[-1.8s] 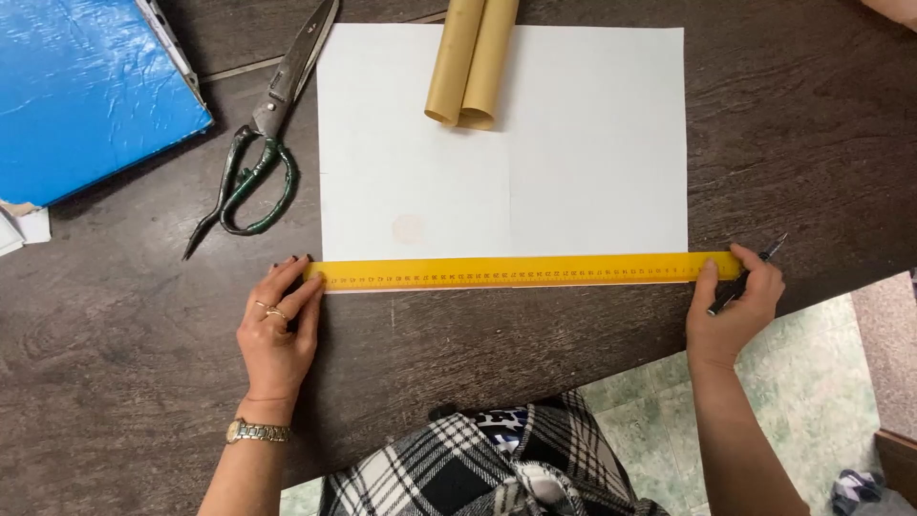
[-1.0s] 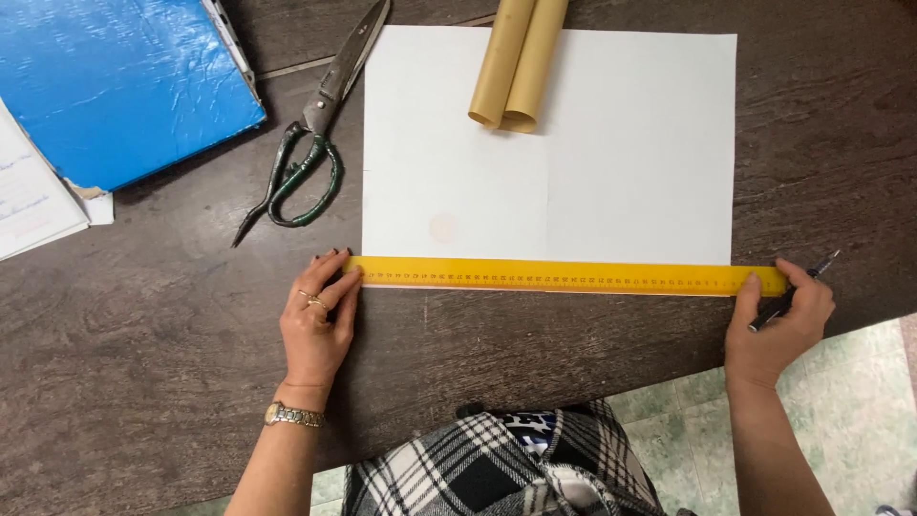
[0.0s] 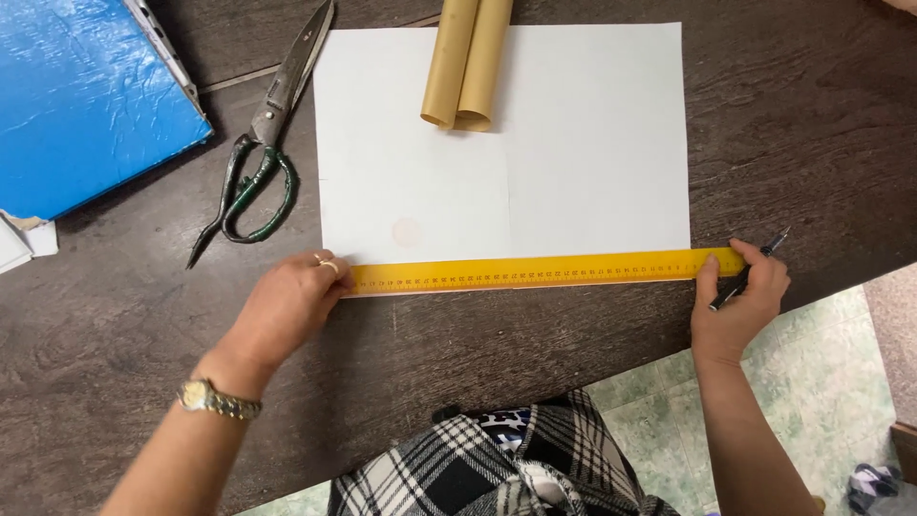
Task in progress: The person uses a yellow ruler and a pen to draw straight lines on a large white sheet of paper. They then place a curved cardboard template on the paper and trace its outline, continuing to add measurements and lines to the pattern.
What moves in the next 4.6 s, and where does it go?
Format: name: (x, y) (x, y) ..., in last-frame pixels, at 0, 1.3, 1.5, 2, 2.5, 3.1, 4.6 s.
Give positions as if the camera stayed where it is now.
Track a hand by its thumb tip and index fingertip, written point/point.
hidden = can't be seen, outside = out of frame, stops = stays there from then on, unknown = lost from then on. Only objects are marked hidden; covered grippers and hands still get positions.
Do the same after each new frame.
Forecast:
black pen: (749, 269) (746, 272) (746, 270) (737, 281) (736, 283) (735, 282) (747, 271)
left hand: (348, 289)/(345, 293) (342, 293)/(338, 288) (324, 307)/(336, 286) (317, 301)/(315, 285) (316, 299)/(314, 285) (314, 300)/(315, 286) (342, 286)/(329, 293)

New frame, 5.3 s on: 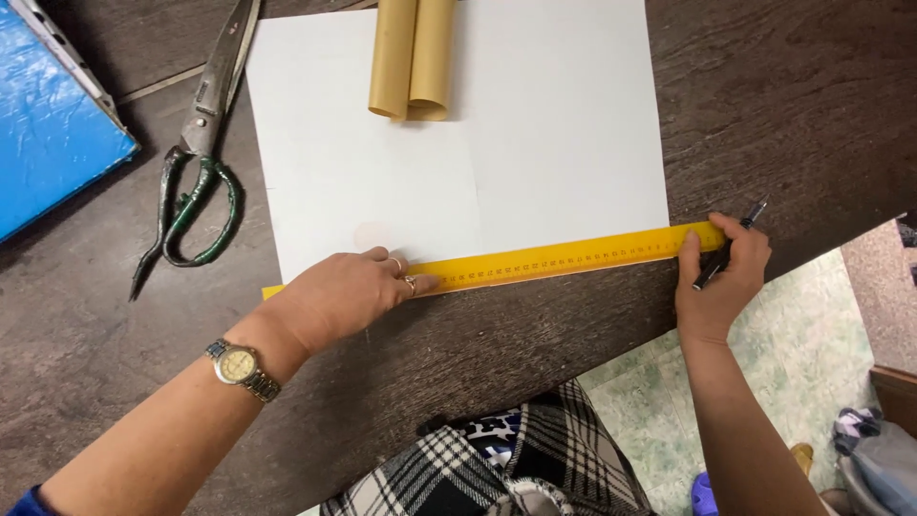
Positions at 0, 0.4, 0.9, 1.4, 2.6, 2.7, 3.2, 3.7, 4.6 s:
black pen: (729, 245) (731, 245) (730, 246) (733, 247) (556, 313) (554, 314) (551, 316) (570, 309) (730, 285)
left hand: (367, 287)/(437, 277) (368, 277)/(460, 275) (381, 278)/(468, 272) (393, 275)/(489, 274) (414, 290)/(493, 263) stops
right hand: (698, 232)/(713, 217) (697, 231)/(714, 216) (697, 231)/(713, 219) (698, 232)/(715, 217) (528, 308)/(515, 296) (527, 306)/(515, 295) (523, 307)/(511, 296) (547, 305)/(537, 296) (710, 273)/(696, 264)

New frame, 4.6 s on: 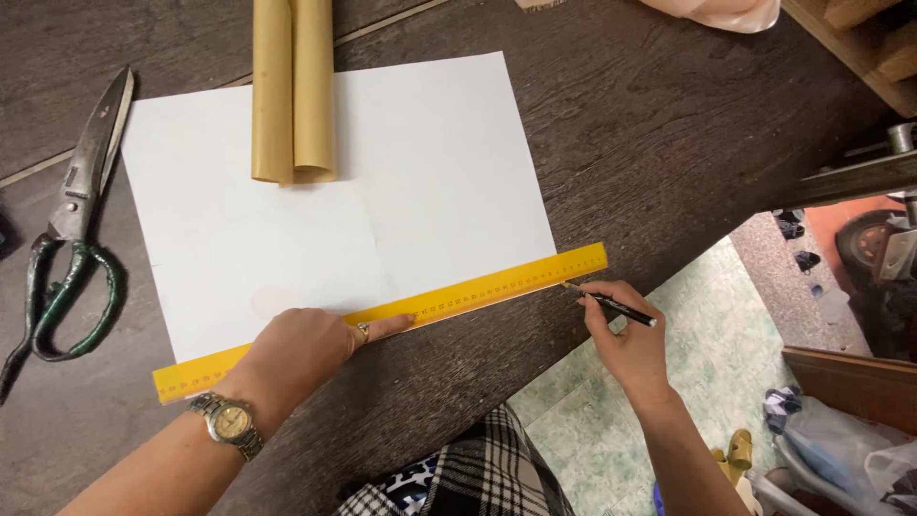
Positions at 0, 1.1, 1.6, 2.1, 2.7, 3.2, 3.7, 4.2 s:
yellow ruler: (398, 315) (381, 302) (254, 332) (162, 387) (291, 343) (192, 354) (394, 401) (530, 382)
black pen: (610, 302) (615, 290) (602, 285) (558, 264) (528, 262) (536, 244) (528, 157) (568, 115)
left hand: (321, 347)/(403, 311) (283, 350)/(267, 332) (130, 398)/(122, 436) (11, 492)/outside (157, 445)/(144, 497) (107, 479)/outside (341, 474)/(337, 498) (532, 357)/(500, 340)
right hand: (593, 294)/(582, 286) (602, 281)/(588, 258) (581, 284)/(577, 254) (538, 270)/(531, 239) (508, 272)/(499, 239) (515, 256)/(504, 223) (503, 177)/(491, 153) (552, 123)/(532, 115)

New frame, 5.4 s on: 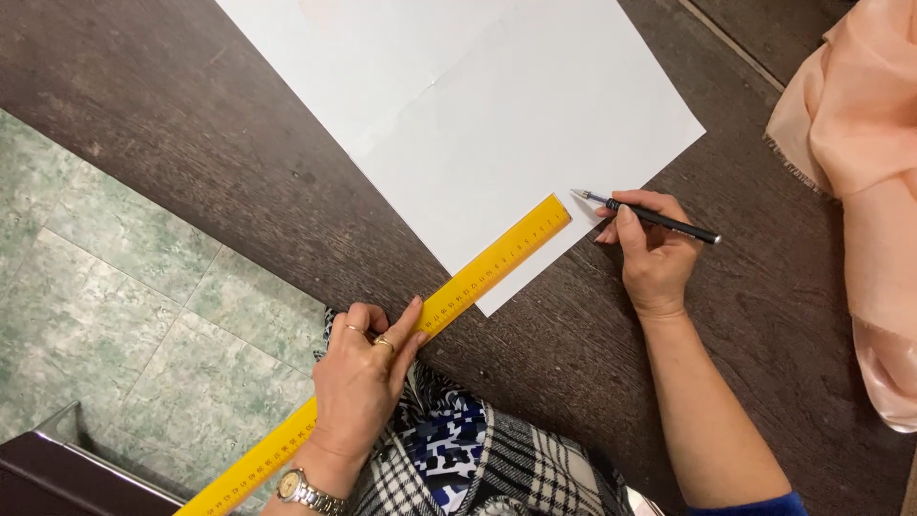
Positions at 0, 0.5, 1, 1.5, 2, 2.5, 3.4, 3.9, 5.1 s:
yellow ruler: (375, 361) (375, 360) (375, 361) (375, 361) (377, 359) (404, 340) (304, 141) (440, 91) (426, 84)
black pen: (648, 215) (652, 217) (654, 218) (654, 218) (656, 217) (651, 216) (674, 204) (580, 219) (632, 261)
left hand: (418, 336)/(419, 297) (421, 338)/(421, 300) (423, 340)/(419, 301) (420, 340)/(420, 300) (422, 338)/(421, 299) (412, 342)/(416, 298) (271, 198)/(252, 187) (396, 57)/(390, 80) (253, 16)/outside
right hand: (624, 206)/(618, 197) (627, 207)/(620, 204) (625, 208)/(618, 207) (627, 209)/(618, 206) (628, 207)/(620, 205) (621, 212)/(613, 211) (656, 213)/(650, 189) (544, 249)/(557, 185) (593, 226)/(651, 232)

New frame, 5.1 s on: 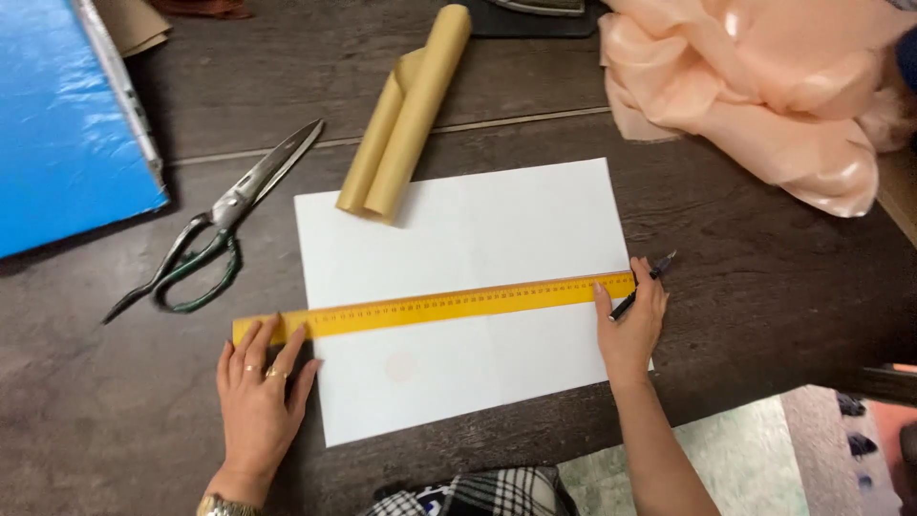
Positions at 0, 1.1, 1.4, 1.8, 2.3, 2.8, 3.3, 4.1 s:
yellow ruler: (441, 305) (473, 314) (471, 313) (470, 311) (462, 313) (461, 312) (463, 311) (473, 315)
left hand: (315, 365)/(301, 328) (340, 389)/(327, 347) stops
right hand: (600, 286)/(634, 260) (615, 293)/(641, 274) (615, 293)/(640, 275) (615, 292)/(643, 271) (615, 291)/(644, 272) (616, 290)/(643, 271) (615, 290)/(642, 271) (616, 295)/(638, 279)

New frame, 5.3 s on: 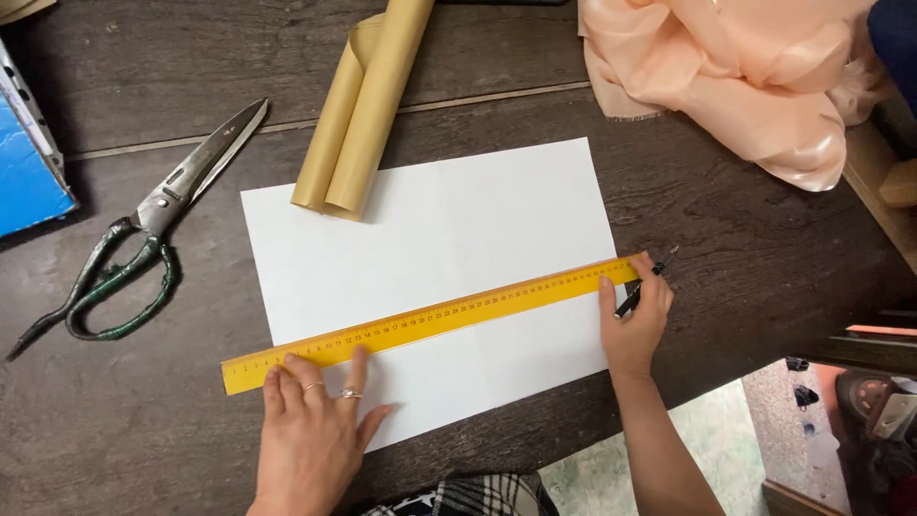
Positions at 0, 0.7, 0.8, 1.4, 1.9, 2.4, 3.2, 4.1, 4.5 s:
black pen: (646, 282) (647, 281) (647, 282) (529, 282) (315, 328) (311, 329) (543, 269) (660, 237) (665, 238)
left hand: (391, 410)/(359, 343) (445, 425)/(436, 321) (446, 425)/(441, 318) (447, 421)/(445, 316) (440, 416)/(394, 346) (440, 415)/(403, 351) (446, 423)/(442, 317) stops
right hand: (607, 282)/(631, 261) (607, 282)/(631, 261) (606, 283)/(630, 262) (510, 271)/(484, 286) (297, 344)/(283, 336) (295, 351)/(282, 339) (519, 283)/(515, 282) (639, 245)/(634, 247) (645, 243)/(639, 246)

